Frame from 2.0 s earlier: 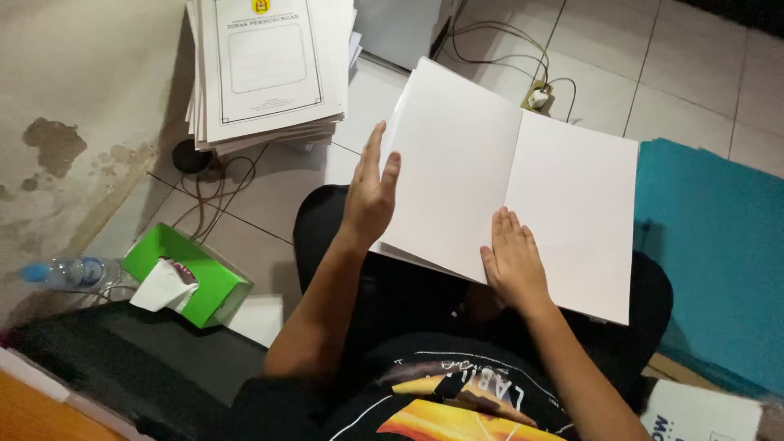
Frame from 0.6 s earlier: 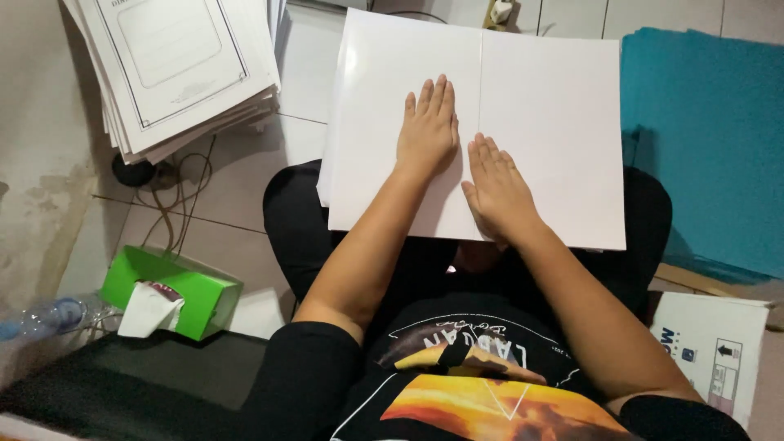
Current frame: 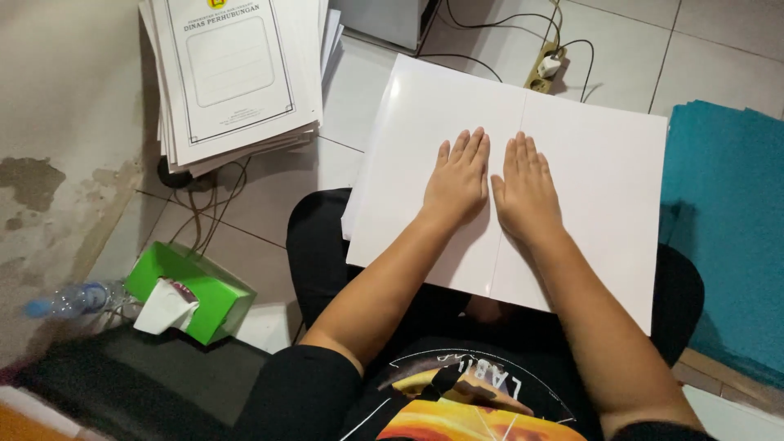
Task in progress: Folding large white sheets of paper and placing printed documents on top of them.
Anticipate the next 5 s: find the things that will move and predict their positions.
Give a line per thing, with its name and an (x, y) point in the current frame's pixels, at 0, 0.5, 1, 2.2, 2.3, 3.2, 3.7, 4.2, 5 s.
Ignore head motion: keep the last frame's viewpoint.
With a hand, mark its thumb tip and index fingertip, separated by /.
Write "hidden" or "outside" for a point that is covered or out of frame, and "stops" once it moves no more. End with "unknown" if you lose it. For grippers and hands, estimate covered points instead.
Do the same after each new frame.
white printed paper folder: (439, 178) (437, 189) (421, 202) (244, 22) (237, 33) (239, 66) stops
white printed paper folder: (588, 202) (588, 202) (588, 202) (588, 202) (588, 202) (504, 191) (509, 195) (515, 193) (510, 199)
left hand: (483, 170)/(486, 139) (507, 266)/(515, 222) (428, 301)/(436, 256) (180, 104)/(161, 95) (188, 111)/(173, 105) (508, 313)/(532, 281) (505, 302)/(520, 271) (502, 284)/(521, 253) (500, 273)/(507, 234)
right hand: (494, 176)/(511, 144) (564, 242)/(570, 207) (556, 245)/(557, 214) (317, 90)/(316, 41) (304, 88)/(311, 46) (636, 268)/(657, 255) (652, 290)/(663, 270) (677, 283)/(714, 246) (721, 271)/(689, 256)

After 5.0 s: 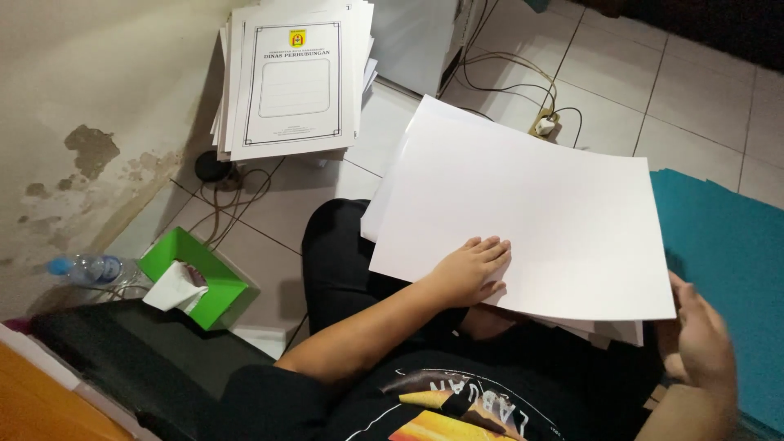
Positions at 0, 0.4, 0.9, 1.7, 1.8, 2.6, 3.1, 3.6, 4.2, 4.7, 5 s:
white printed paper folder: (517, 218) (513, 208) (452, 201) (452, 206) (454, 201) (451, 203) (450, 204) (454, 199) (458, 198) (370, 73) (303, 75)
left hand: (502, 286)/(511, 253) (491, 273)/(505, 260) (501, 208)/(500, 184) (489, 201)/(494, 178) (492, 200)/(494, 177) (491, 199)/(491, 173) (540, 151)/(534, 126) (514, 282)/(529, 248) (470, 261)/(488, 229) (266, 134)/(227, 122) (246, 132)/(230, 119)
right hand: (692, 283)/(666, 276) (523, 244)/(526, 226) (484, 270)/(504, 239) (501, 206)/(515, 183) (497, 245)/(512, 216) (502, 214)/(518, 185) (492, 285)/(508, 251) (548, 260)/(532, 245) (541, 254)/(537, 247) (432, 138)/(440, 117) (349, 96)/(352, 80)

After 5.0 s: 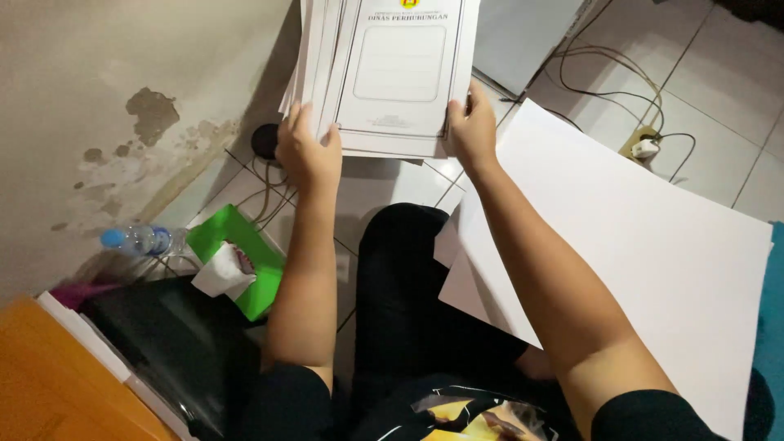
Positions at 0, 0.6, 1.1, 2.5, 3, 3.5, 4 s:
white printed paper folder: (612, 251) (612, 251) (568, 245) (583, 237) (579, 243) (577, 250) (582, 253)
white printed paper folder: hidden hidden hidden (778, 319) (710, 306) stops
left hand: (325, 121)/(310, 104) (478, 202)/(491, 182) (613, 310)/(616, 272) (680, 296)/(681, 302) (641, 286)/(635, 278) (638, 273)/(650, 249) (645, 285)/(650, 249)
right hand: (452, 97)/(457, 77) (543, 204)/(555, 175) (706, 392)/(738, 384) outside (731, 393)/(756, 374) (600, 394)/(659, 323) (592, 384)/(636, 324)

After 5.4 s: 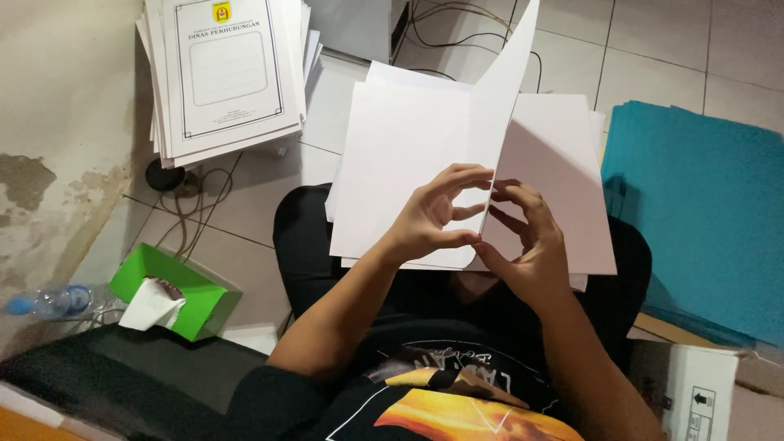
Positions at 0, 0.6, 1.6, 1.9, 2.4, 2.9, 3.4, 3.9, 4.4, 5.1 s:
white printed paper folder: (466, 165) (462, 167) (411, 177) (413, 177) (411, 184) (412, 187) (418, 188) (415, 184) (412, 181) (410, 179)
left hand: (484, 243)/(491, 171) (501, 229)/(485, 154) (452, 195)/(446, 158) (461, 179)/(461, 151) (448, 172)/(448, 146) (471, 131)/(477, 108) (467, 109)/(466, 90) (473, 109)/(471, 94) (465, 192)/(474, 162) (491, 102)/(478, 79)
right hand: (467, 245)/(498, 189) (501, 220)/(500, 198) (468, 235)/(475, 203) (468, 210)/(473, 178) (459, 131)/(468, 107) (465, 234)/(479, 202) (469, 148)/(469, 119) (467, 219)/(476, 187) (467, 226)/(474, 191) (465, 224)/(472, 192)

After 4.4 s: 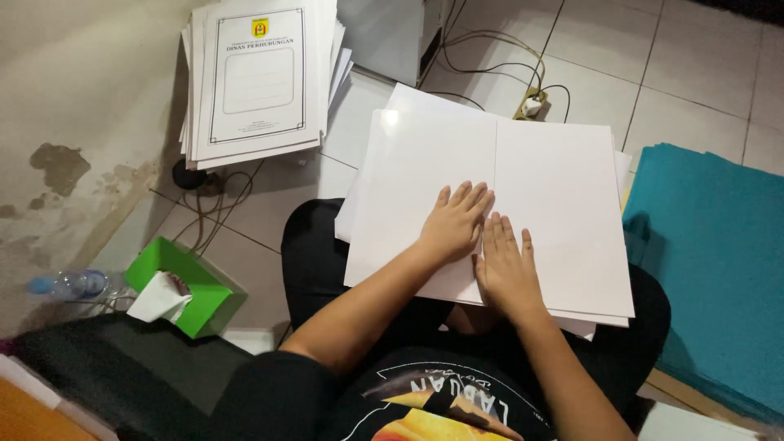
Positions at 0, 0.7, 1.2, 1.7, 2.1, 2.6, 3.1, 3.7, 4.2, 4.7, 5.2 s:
white printed paper folder: (426, 206) (424, 204) (426, 208) (407, 190) (315, 90) (252, 80) stops
white printed paper folder: (561, 214) (561, 214) (561, 214) (561, 214) (561, 214) (561, 214) (561, 214) (485, 205) (485, 196) (431, 177) (426, 197)
left hand: (479, 222)/(491, 194) (514, 135)/(503, 111) (486, 316)/(494, 256) (409, 252)/(408, 216) (207, 172)/(186, 157) (229, 148)/(204, 143) (475, 306)/(486, 242) (480, 307)/(499, 276) (467, 264)/(483, 234) (394, 206)/(400, 190) (467, 202)/(461, 172)
right hand: (477, 257)/(487, 223) (475, 255)/(485, 223) (506, 247)/(503, 230) (487, 242)/(487, 235) (366, 198)/(368, 171) (303, 130)/(326, 104) (505, 215)/(515, 191) (606, 295)/(625, 280) (673, 272)/(620, 243) (470, 259)/(478, 227) (471, 262)/(478, 231)

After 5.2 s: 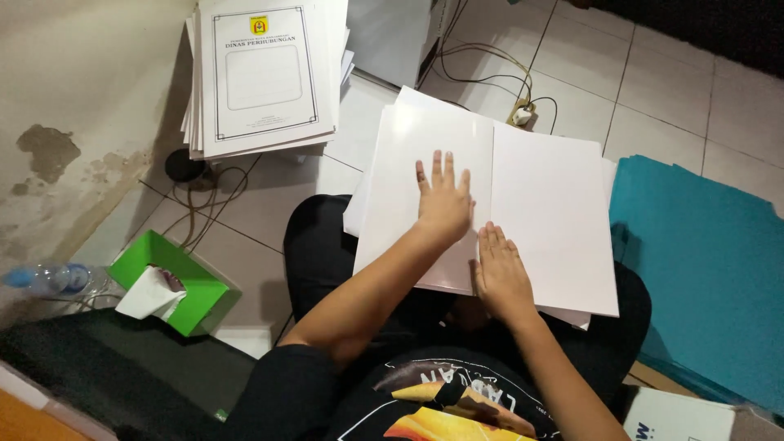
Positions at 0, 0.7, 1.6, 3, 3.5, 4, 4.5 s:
white printed paper folder: (429, 198) (427, 206) (431, 202) (428, 205) (434, 197) (382, 75) (261, 72)
left hand: (473, 203)/(467, 174) (471, 183)/(475, 161) (494, 141)/(496, 123) (455, 291)/(491, 273) (445, 243)/(463, 212) (281, 150)/(260, 135) (224, 144)/(214, 129)
right hand: (475, 261)/(481, 231) (479, 158)/(484, 136) (481, 269)/(482, 238) (525, 249)/(509, 232) (473, 254)/(488, 225) (424, 188)/(430, 162) (321, 124)/(334, 102)

